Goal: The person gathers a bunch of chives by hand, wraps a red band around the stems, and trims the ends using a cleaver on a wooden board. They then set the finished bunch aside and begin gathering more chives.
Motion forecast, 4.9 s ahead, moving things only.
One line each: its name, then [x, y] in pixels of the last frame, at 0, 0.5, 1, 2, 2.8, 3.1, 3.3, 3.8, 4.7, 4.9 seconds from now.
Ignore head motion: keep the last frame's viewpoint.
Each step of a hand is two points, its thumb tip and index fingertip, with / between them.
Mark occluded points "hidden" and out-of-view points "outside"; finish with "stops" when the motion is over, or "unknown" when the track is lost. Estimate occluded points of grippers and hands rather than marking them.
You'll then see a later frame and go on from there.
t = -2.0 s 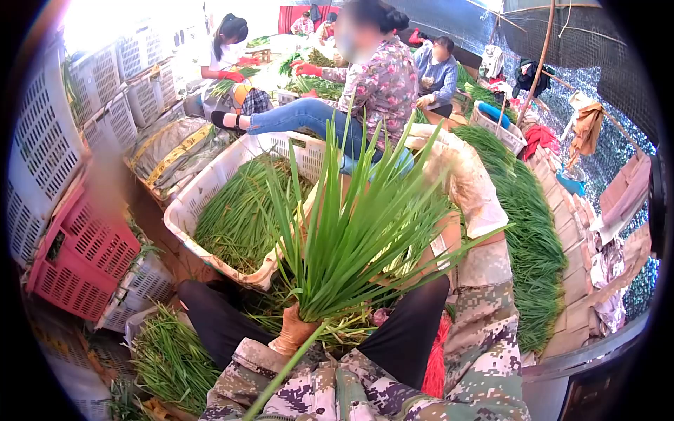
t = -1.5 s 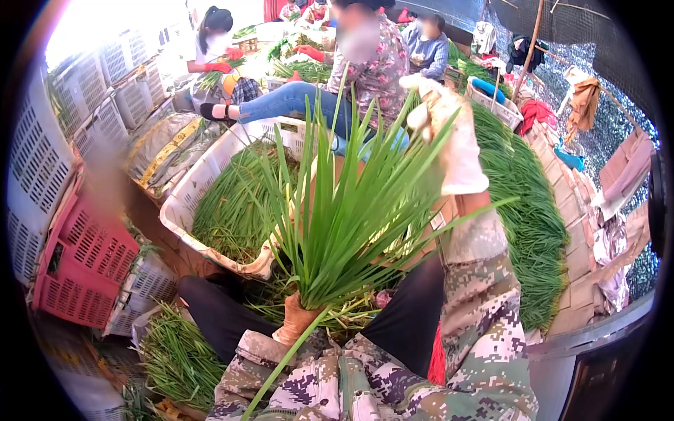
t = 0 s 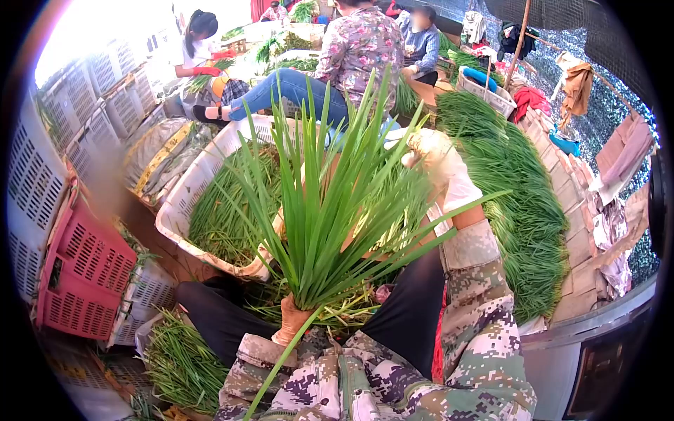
bunch of green chives: [332, 223] [334, 226] [328, 228] [321, 240] [319, 255] [309, 250] [301, 237] [266, 215] [305, 200] [259, 218]
left hand: [321, 298]/[315, 291] [324, 299]/[315, 285] [316, 291]/[307, 277] [310, 288]/[303, 278] [312, 289]/[303, 278] [307, 286]/[298, 276] [297, 284]/[287, 275] [268, 274]/[251, 262] [236, 230]/[234, 214] [190, 184]/[197, 177]
right hand: [405, 131]/[395, 135] [422, 127]/[411, 122] [524, 140]/[493, 113] [285, 219]/[280, 221] [290, 242]/[288, 239] [278, 232]/[274, 228] [282, 196]/[282, 190] [348, 276]/[347, 273] [287, 280]/[278, 276] [292, 287]/[290, 294]

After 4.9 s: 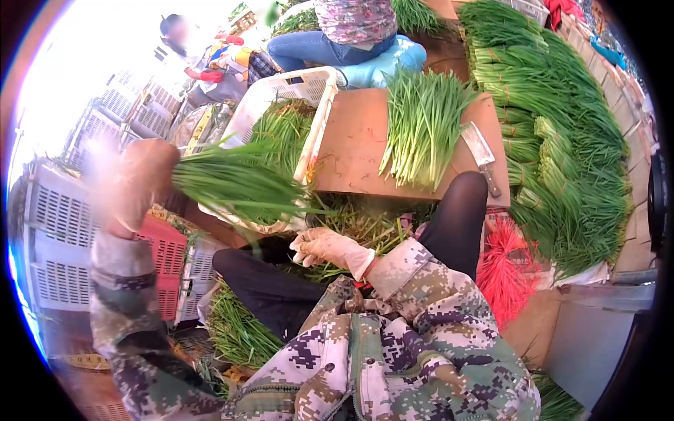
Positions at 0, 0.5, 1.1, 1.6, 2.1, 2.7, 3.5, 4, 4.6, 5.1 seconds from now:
bunch of green chives: [232, 181] [245, 118] [419, 8] [415, 102] [404, 109] [396, 107] stops
left hand: [159, 175]/[165, 166] [161, 102]/[170, 99] outside [400, 138]/[389, 137] [404, 148]/[389, 142] [399, 126]/[396, 130] [400, 132]/[403, 137] [401, 130]/[403, 135] [398, 130]/[406, 139] [395, 132]/[407, 142]
right hand: [295, 241]/[297, 247] [294, 251]/[294, 256] [327, 209]/[322, 211] [404, 167]/[397, 168] [441, 140]/[444, 149] [400, 154]/[400, 167] [393, 158]/[389, 171] [402, 144]/[406, 131] [389, 160]/[387, 167] [416, 154]/[419, 160]

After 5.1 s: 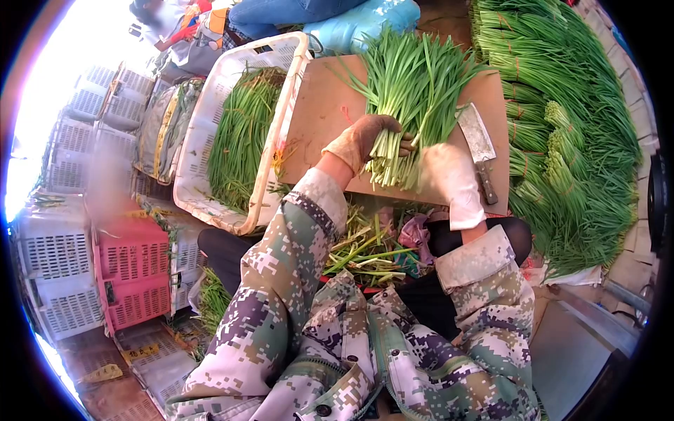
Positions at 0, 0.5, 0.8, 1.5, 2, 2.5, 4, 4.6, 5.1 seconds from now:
bunch of green chives: [400, 97] [400, 96] [398, 99] [404, 102] [400, 99] [396, 92] [409, 101] [415, 110] [416, 98]
left hand: [397, 123]/[409, 134] [395, 123]/[403, 131] [392, 124]/[401, 129] [401, 127]/[405, 128] [404, 121]/[407, 124] [405, 116]/[403, 114] [411, 130]/[390, 119] [414, 112]/[384, 88] [436, 136]/[432, 103]
right hand: [420, 150]/[421, 156] [414, 136]/[407, 147] [402, 142]/[395, 158] [410, 123]/[408, 136] [419, 135]/[414, 147] [371, 213]/[375, 226] [426, 101]/[432, 89] [448, 136]/[451, 137] [447, 158]/[449, 157]

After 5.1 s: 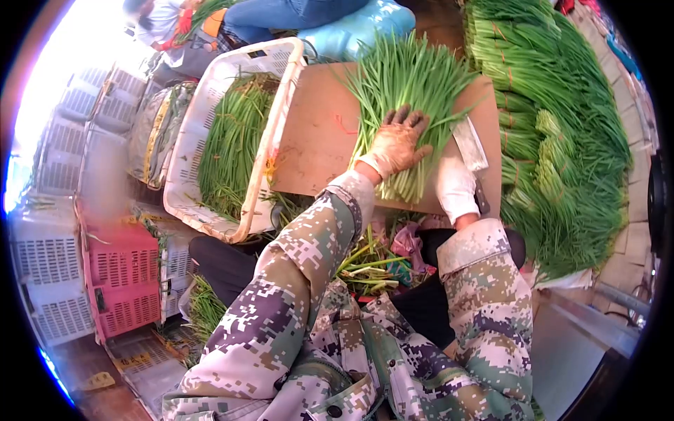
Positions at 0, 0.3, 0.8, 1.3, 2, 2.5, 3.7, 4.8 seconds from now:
left hand: [430, 146]/[427, 113] [394, 117]/[380, 91] [356, 120]/[344, 136] [345, 124]/[339, 131] [424, 134]/[411, 94] unknown
right hand: [440, 168]/[442, 166] [450, 158]/[449, 159] [444, 147]/[448, 153] [451, 144]/[456, 144] [426, 93]/[437, 74] [424, 81]/[432, 73] [422, 65]/[422, 66] [444, 57]/[447, 61]

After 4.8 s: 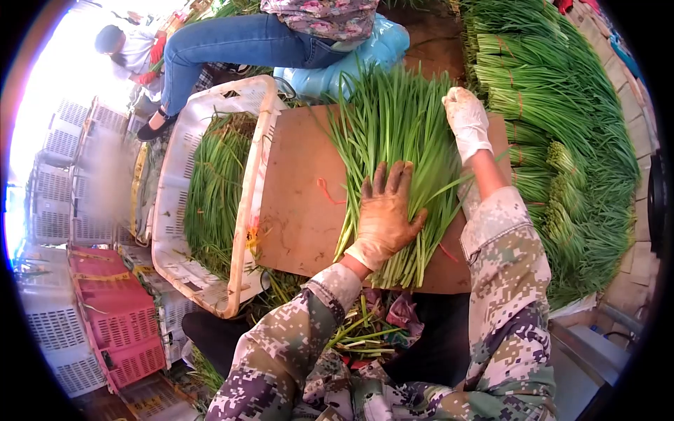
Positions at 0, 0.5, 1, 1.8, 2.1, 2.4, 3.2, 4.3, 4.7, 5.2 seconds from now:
left hand: [421, 208]/[407, 161] [421, 208]/[408, 161] [422, 207]/[408, 160] [312, 202]/[313, 202] [330, 194]/[322, 208] [340, 182]/[335, 193] [333, 190]/[323, 191] [330, 224]/[329, 221] [360, 265]/[361, 246] [343, 313]/[342, 304]
right hand: [446, 95]/[449, 99] [426, 108]/[426, 109] [478, 246]/[473, 252] [449, 254]/[459, 245] [442, 243]/[447, 236] [448, 238]/[450, 235] stops

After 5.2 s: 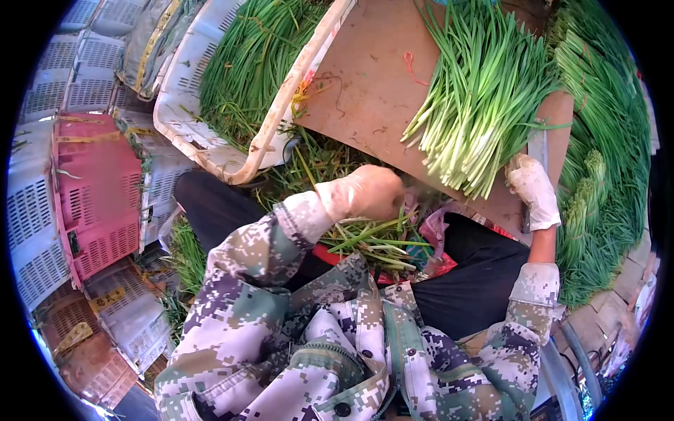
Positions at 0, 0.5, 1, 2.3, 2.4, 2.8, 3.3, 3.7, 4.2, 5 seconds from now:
bunch of green chives: [484, 100] [484, 100] [484, 100] [489, 88] [487, 89] [489, 86] [489, 75] [478, 81] [462, 78] [466, 80]
thin red band: [412, 69] [412, 69] [417, 56] [489, 116] [488, 116] [508, 112] [421, 86] [425, 99] [415, 81] [420, 86]
left hand: [395, 204]/[393, 195] [418, 74]/[406, 88] [419, 72]/[409, 68] [456, 83]/[452, 76] [455, 83]/[450, 76] [441, 61]/[441, 64] [436, 32]/[417, 32] [418, 72]/[408, 71] [415, 78]/[408, 78] [421, 83]/[414, 79]
right hand: [508, 168]/[511, 166] [516, 161]/[515, 166] [515, 172]/[512, 164] [496, 129]/[505, 115] [494, 129]/[501, 115] [508, 126]/[508, 120] [426, 100]/[419, 99] [435, 107]/[427, 110] [424, 89]/[422, 95] [427, 93]/[427, 97]

